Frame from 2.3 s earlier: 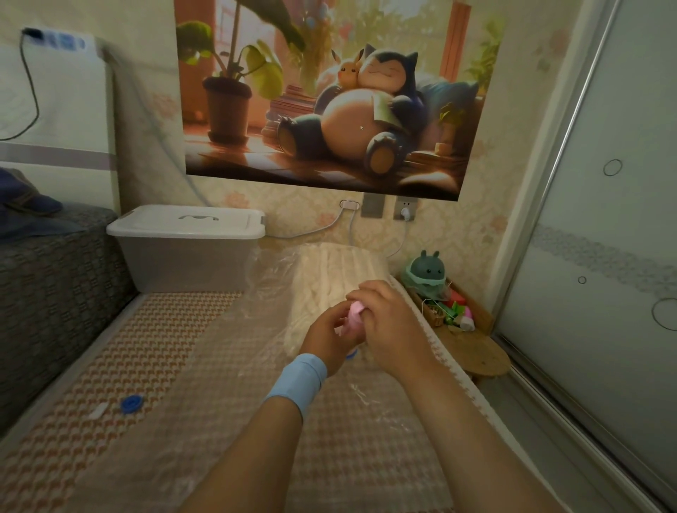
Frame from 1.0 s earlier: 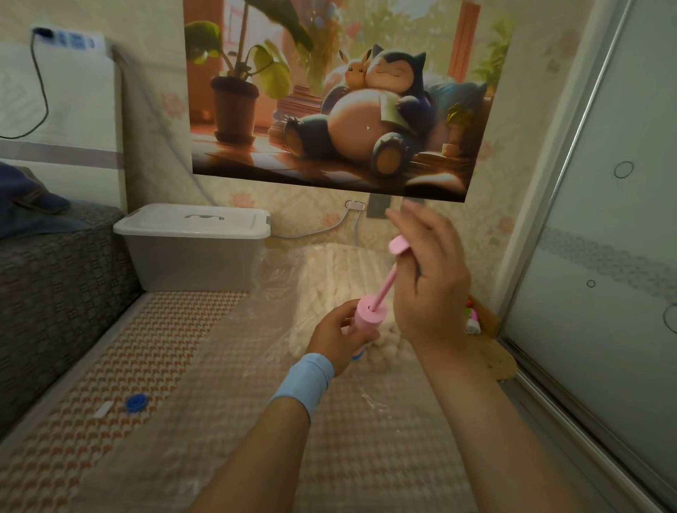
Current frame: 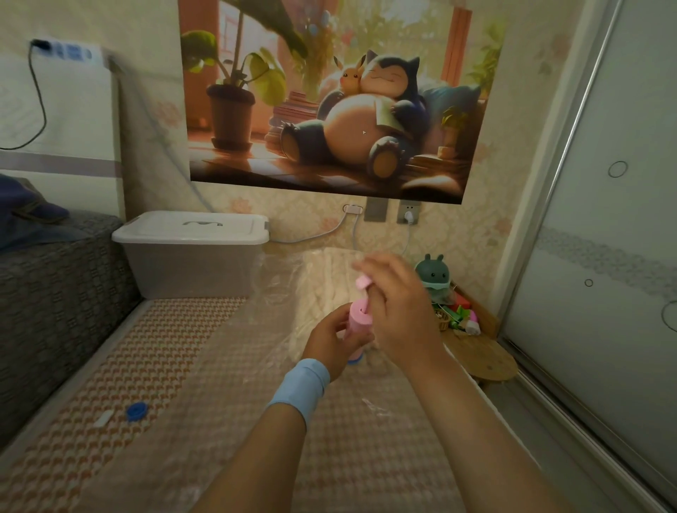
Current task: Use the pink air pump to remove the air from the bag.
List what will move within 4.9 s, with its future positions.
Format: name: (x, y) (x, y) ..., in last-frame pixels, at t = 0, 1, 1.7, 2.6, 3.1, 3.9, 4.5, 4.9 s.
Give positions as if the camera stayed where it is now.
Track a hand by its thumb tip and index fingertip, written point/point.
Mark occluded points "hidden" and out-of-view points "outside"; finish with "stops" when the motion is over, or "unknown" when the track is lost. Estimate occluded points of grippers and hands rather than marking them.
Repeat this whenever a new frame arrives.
pink hand air pump: (360, 318) (341, 307) (325, 309) (325, 306) (329, 304) (325, 310) stops
left hand: (370, 332)/(368, 306) (349, 300)/(348, 292) (312, 293)/(325, 287) (270, 213)/(276, 199) (274, 208)/(281, 195) (313, 288)/(323, 281) (321, 295)/(329, 289) (289, 247)/(298, 234)
right hand: (377, 280)/(358, 264) (330, 321)/(336, 283) (308, 320)/(316, 293) (309, 324)/(318, 294) (310, 323)/(320, 295) (311, 322)/(315, 298) (312, 324)/(317, 298) (314, 329)/(320, 300)

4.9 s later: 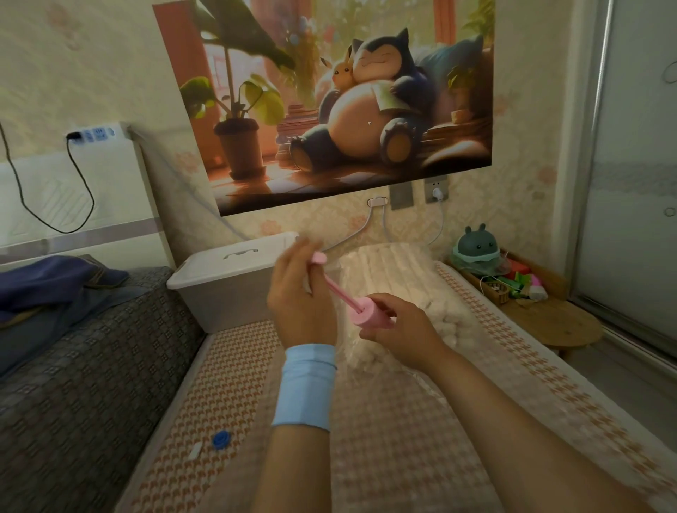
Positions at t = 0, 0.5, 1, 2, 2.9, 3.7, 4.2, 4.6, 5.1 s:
left hand: (314, 261)/(320, 246) (305, 244)/(307, 229) (299, 237)/(304, 222) (317, 254)/(319, 237) (364, 303)/(372, 296) (319, 240)/(322, 224) (330, 254)/(333, 240) (365, 307)/(374, 300) (367, 302)/(377, 293)

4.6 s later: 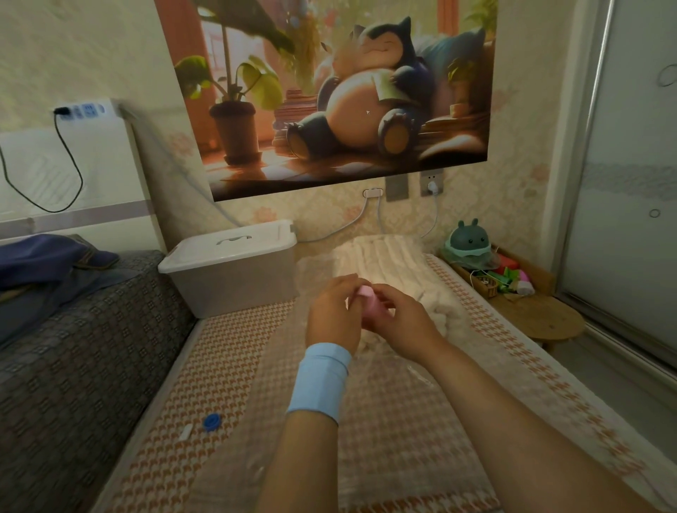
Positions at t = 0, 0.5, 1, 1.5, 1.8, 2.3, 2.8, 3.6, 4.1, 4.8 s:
left hand: (360, 294)/(370, 287) (363, 289)/(373, 280) (350, 261)/(356, 249) (334, 242)/(337, 228) (347, 256)/(354, 248) (360, 279)/(369, 272) (366, 293)/(374, 285) (321, 219)/(322, 207) (334, 231)/(337, 215) (339, 226)/(340, 205)
right hand: (359, 308)/(359, 290) (360, 309)/(361, 292) (364, 316)/(366, 290) (364, 319)/(366, 290) (363, 315)/(364, 290) (361, 313)/(361, 291) (360, 312)/(360, 292) (365, 319)/(367, 290) stops

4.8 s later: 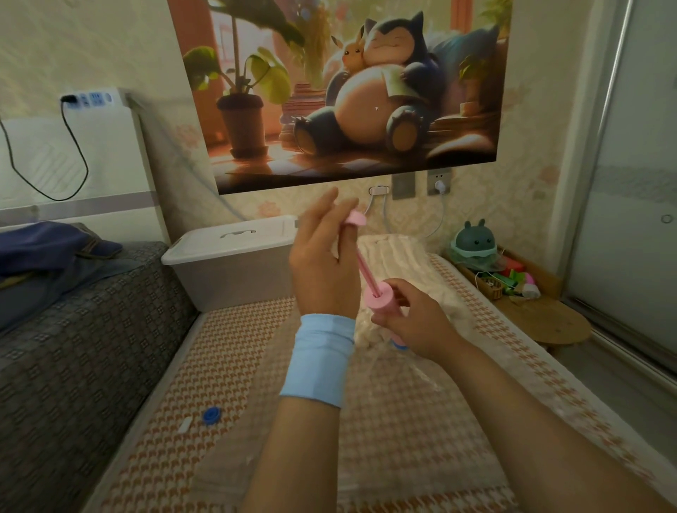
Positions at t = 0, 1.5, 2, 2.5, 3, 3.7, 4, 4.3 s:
pink hand air pump: (381, 299) (338, 340) stops
clear vacuum bag with cream knit blanket: hidden (382, 316) (382, 345) (362, 333) (364, 346) (364, 345) (366, 331) (382, 329)
left hand: (348, 222)/(349, 201) (384, 361)/(374, 328) (312, 300)/(309, 295) (256, 286)/(252, 281) (305, 321)/(291, 304) (300, 317)/(283, 303) (301, 302)/(292, 293) (367, 273)/(351, 262)
right hand: (373, 318)/(374, 290) (395, 370)/(380, 317) (336, 302)/(322, 292) (315, 296)/(315, 272) (309, 309)/(306, 287) (305, 318)/(305, 288) (309, 283)/(307, 271) (358, 271)/(369, 255)

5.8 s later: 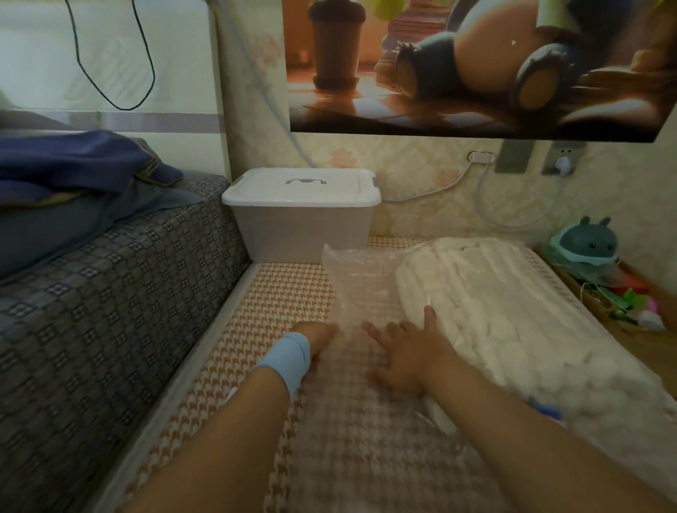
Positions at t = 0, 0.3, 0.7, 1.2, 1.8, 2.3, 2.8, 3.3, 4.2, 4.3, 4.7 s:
pink hand air pump: (538, 502) (538, 502) (538, 502) (538, 502) (538, 502) (538, 502) (538, 502) (538, 502) (601, 452) (629, 456) (598, 429)
left hand: (336, 327)/(327, 338) (309, 339)/(305, 316) (345, 347)/(315, 316) (364, 342)/(349, 314) (423, 326)/(409, 305) (446, 400)/(419, 385) (440, 509)/(400, 419) outside/(420, 431) outside (666, 502)/(664, 448) (649, 473)/(635, 426)
right hand: (363, 367)/(363, 317) (361, 376)/(364, 334) (361, 363)/(374, 321) (420, 308)/(426, 280) (515, 331)/(520, 301) (548, 419)/(558, 368) outside/(636, 449) outside/(616, 470) outside outside outside

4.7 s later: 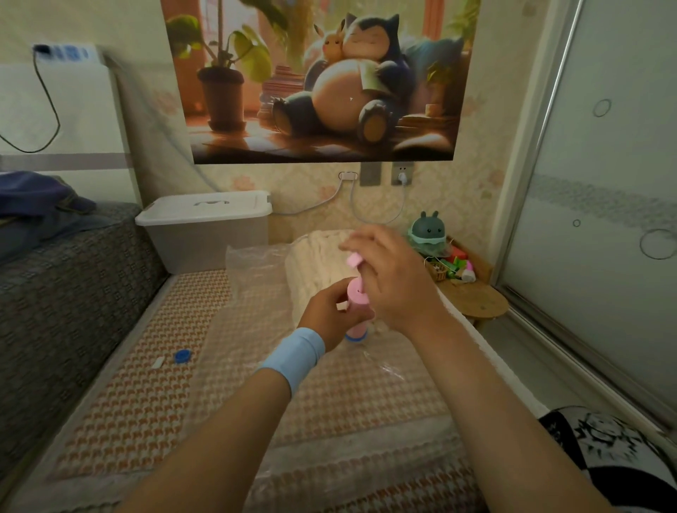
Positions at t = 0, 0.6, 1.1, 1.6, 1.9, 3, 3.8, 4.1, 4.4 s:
pink hand air pump: (358, 300) (355, 299) (362, 301) (361, 306) (357, 307) (355, 307) (348, 315) (348, 305) (337, 302)
left hand: (372, 310)/(368, 292) (367, 314)/(364, 296) (374, 320)/(372, 292) (371, 324)/(371, 297) (367, 322)/(366, 304) (366, 323)/(367, 297) (357, 324)/(359, 312) (359, 321)/(359, 304) (310, 305)/(319, 276)
right hand: (365, 258)/(347, 248) (364, 235)/(337, 211) (380, 241)/(356, 214) (380, 249)/(355, 219) (361, 284)/(340, 265) (368, 255)/(339, 231) (352, 308)/(335, 297) (345, 251)/(322, 230) (331, 298)/(318, 273)

